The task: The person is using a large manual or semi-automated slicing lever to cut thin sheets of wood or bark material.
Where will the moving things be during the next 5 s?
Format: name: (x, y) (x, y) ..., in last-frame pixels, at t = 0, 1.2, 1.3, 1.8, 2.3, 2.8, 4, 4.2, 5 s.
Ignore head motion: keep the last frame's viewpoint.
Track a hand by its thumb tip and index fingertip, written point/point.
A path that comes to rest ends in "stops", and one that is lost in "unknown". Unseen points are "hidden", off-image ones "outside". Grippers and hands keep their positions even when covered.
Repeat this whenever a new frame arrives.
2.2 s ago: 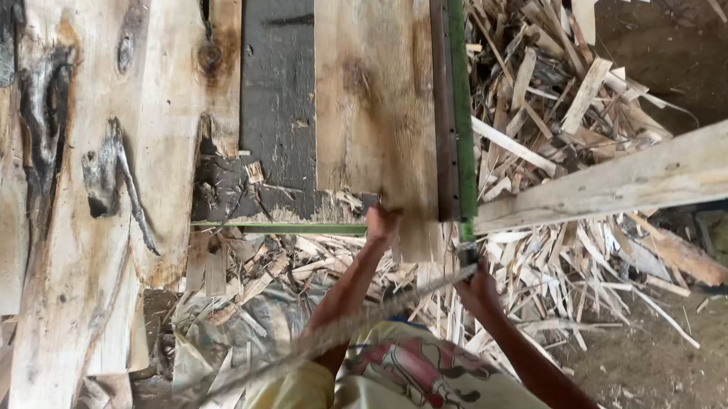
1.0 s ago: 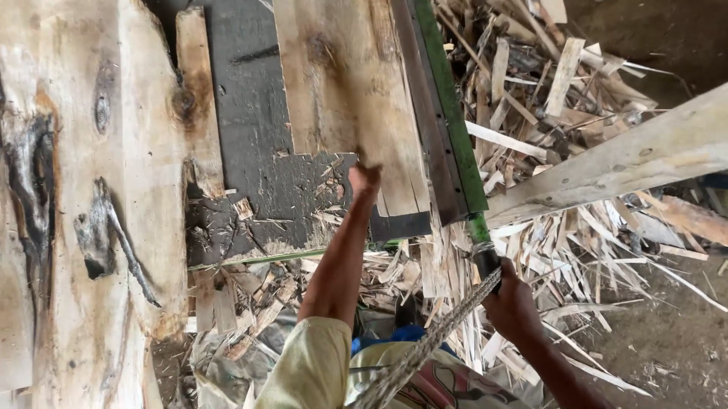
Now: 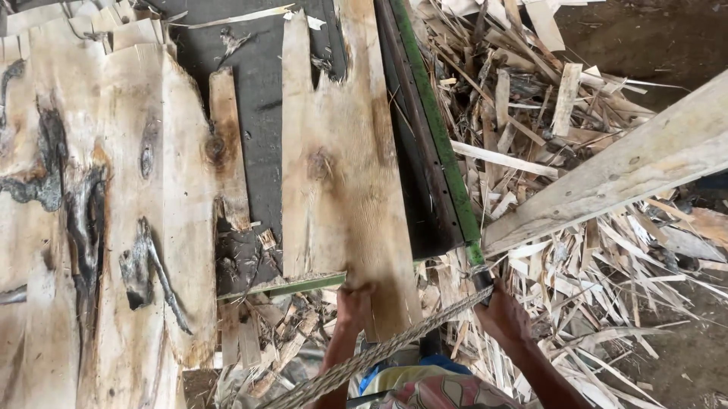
forked wood veneer sheet with a knot: (347, 182) (361, 190) (363, 196) (324, 193) (342, 202) (333, 209) (322, 219) (314, 213) (304, 218)
green cutting lever with blade and black handle: (432, 142) (438, 144) (437, 148) (437, 153) (435, 151) (452, 161) stops
left hand: (371, 284)/(365, 270) (404, 300)/(401, 301) (406, 311)/(400, 302) (376, 297)/(376, 293) (397, 316)/(389, 333) (357, 330)/(357, 337) (342, 351)/(344, 355) (344, 347)/(349, 349) (323, 353)/(341, 353)
right hand: (480, 304)/(495, 285) (488, 306)/(504, 284) (486, 307)/(498, 285) (488, 305)/(500, 284) (487, 301)/(498, 282) (448, 292)/(501, 282) (388, 199)/(392, 203) (384, 230)/(387, 234) (360, 191)/(367, 182)

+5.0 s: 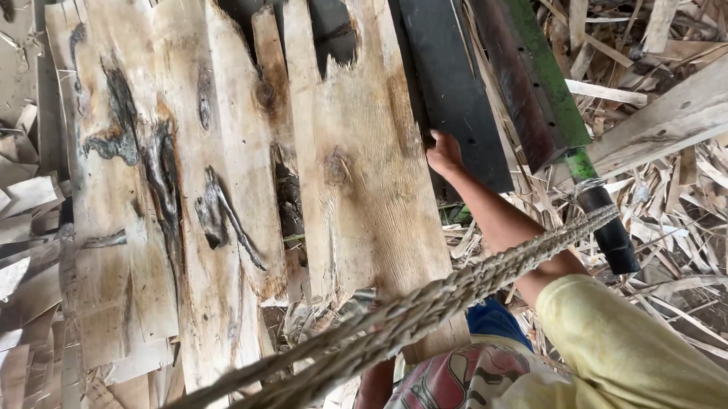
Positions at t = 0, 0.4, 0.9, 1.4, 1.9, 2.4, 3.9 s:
forked wood veneer sheet with a knot: (364, 176) (369, 180) (367, 170) (386, 164) (399, 151) (419, 142) (396, 150)
left hand: (394, 309)/(411, 308) (408, 298)/(409, 300) (417, 284)/(418, 294) (432, 271)/(428, 264) (446, 256)/(460, 253) (395, 281)/(420, 270) (367, 245)/(363, 234)
right hand: (420, 141)/(428, 130) (431, 153)/(432, 149) (511, 298)/(503, 285) (469, 283)/(488, 256) (480, 305)/(495, 304) (436, 329)/(449, 324) (518, 252)/(513, 240)

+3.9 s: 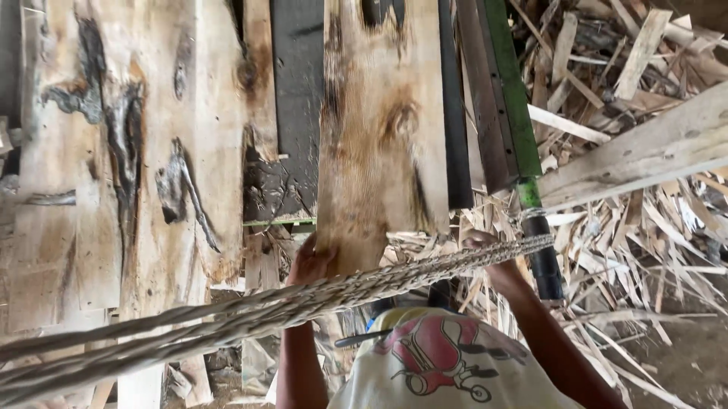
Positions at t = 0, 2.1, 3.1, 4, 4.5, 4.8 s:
forked wood veneer sheet with a knot: (381, 125) (217, 222) (242, 170) (251, 209) (309, 214) (304, 222)
green cutting lever with blade and black handle: (504, 102) (504, 102) (504, 102) (544, 106) (535, 110) (521, 112)
left hand: (337, 212)/(334, 201) outside (203, 273)/(208, 271) (278, 246)/(282, 243) (303, 254)/(291, 256) (306, 272)/(288, 270)
right hand: (474, 241)/(471, 230) (357, 158)/(376, 143) (378, 281)/(366, 273) (552, 238)/(554, 218) (543, 235)/(553, 209) (525, 231)/(542, 207)

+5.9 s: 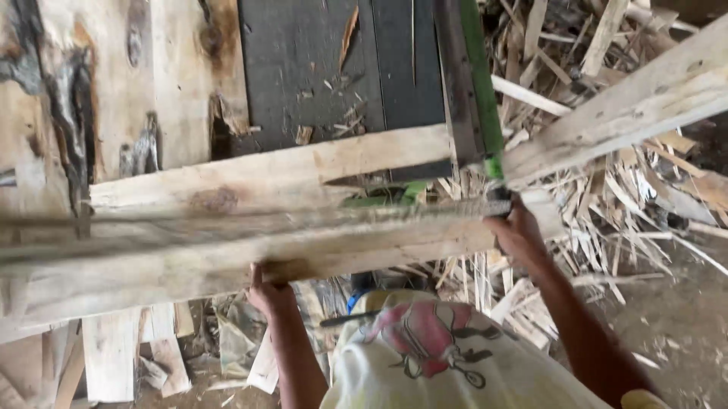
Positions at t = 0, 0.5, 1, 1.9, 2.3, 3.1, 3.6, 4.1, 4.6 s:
forked wood veneer sheet with a knot: (267, 216) (258, 210) (264, 188) (275, 161) (272, 188) (241, 149) (267, 140) (325, 96) (357, 24)
green cutting lever with blade and black handle: (472, 91) (488, 91) (470, 82) (460, 81) (478, 74) (474, 53) stops
left hand: (253, 263)/(253, 260) (242, 261)/(243, 251) (253, 218)/(248, 225) (252, 217)/(249, 220) (253, 226)/(254, 225) (219, 199)/(222, 202) (311, 210)/(295, 198) (296, 131)/(296, 114) (322, 223)/(323, 201)
right hand: (485, 217)/(500, 195) (517, 197)/(511, 179) (487, 211)/(499, 179) (472, 215)/(478, 206) (496, 190)/(506, 167) (449, 254)/(460, 251) (409, 261)/(413, 236) (407, 228)/(411, 208) (381, 205)/(396, 205)

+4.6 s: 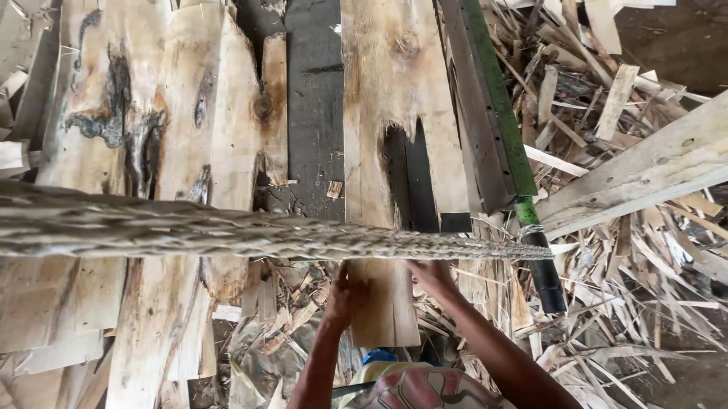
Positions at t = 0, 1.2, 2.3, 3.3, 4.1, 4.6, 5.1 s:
forked wood veneer sheet with a knot: (392, 102) (392, 92) (390, 99) (384, 110) (377, 115) (353, 129) (345, 139)
green cutting lever with blade and black handle: (495, 119) (475, 129) (471, 145) (490, 132) (500, 131) stops
left hand: (350, 275)/(352, 253) (373, 248)/(372, 237) (364, 246)/(354, 227) (357, 270)/(355, 266) (355, 270)/(351, 255) (330, 295)/(323, 276) (324, 310)/(314, 287)
right hand: (407, 261)/(421, 261) (495, 277)/(509, 246) (497, 288)/(512, 264) (507, 284)/(520, 263) (524, 280)/(528, 266) (528, 275)/(527, 264) (550, 271)/(530, 268)

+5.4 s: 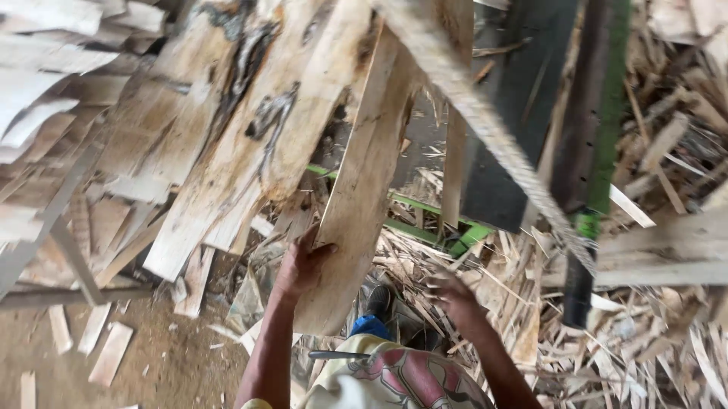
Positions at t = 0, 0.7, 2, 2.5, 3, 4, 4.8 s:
forked wood veneer sheet with a knot: (387, 97) (338, 80) (148, 117) hidden hidden hidden hidden
dark forked bark piece: (270, 119) (270, 119) (270, 119) (270, 119) (270, 119) (307, 98) (152, 116)
notched wood veneer sheet with a dark brown knot: (318, 91) (318, 91) (318, 91) (318, 91) (318, 91) (318, 91) (354, 76)
left hand: (334, 246)/(327, 226) (345, 154)/(342, 152) (45, 98)/(37, 110) (224, 192)/(218, 185) (275, 188)/(248, 170) (321, 136)/(314, 119) (198, 148)/(181, 150)
right hand: (441, 281)/(439, 264) (457, 250)/(478, 226) (254, 130)/(260, 108) (248, 203)/(246, 198) (342, 225)/(344, 223) (352, 210)/(360, 209) (339, 194)/(346, 187)

